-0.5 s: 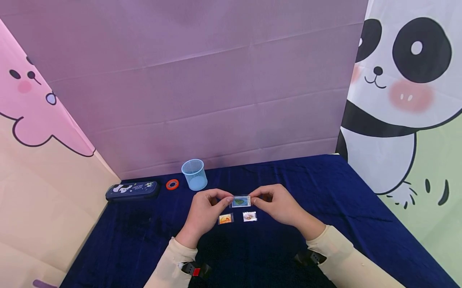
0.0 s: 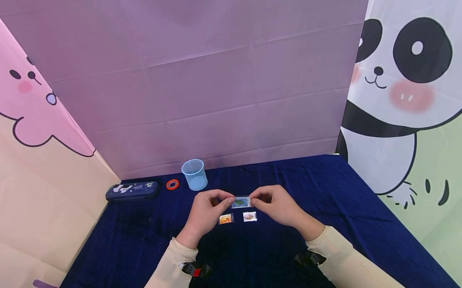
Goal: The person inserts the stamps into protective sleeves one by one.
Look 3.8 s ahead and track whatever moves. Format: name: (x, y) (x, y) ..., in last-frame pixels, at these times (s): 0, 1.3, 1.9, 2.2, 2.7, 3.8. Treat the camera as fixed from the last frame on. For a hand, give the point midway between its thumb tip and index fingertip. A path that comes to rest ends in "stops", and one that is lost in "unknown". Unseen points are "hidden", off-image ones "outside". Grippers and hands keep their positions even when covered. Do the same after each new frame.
blue-green stamp in clear sleeve: (241, 202) (245, 202) (254, 201) (261, 203) (268, 207) (274, 213)
left hand: (242, 197) (246, 197) (255, 197) (261, 198) (269, 201) (274, 207)
right hand: (258, 198) (261, 195) (270, 189) (277, 185) (287, 184) (288, 186)

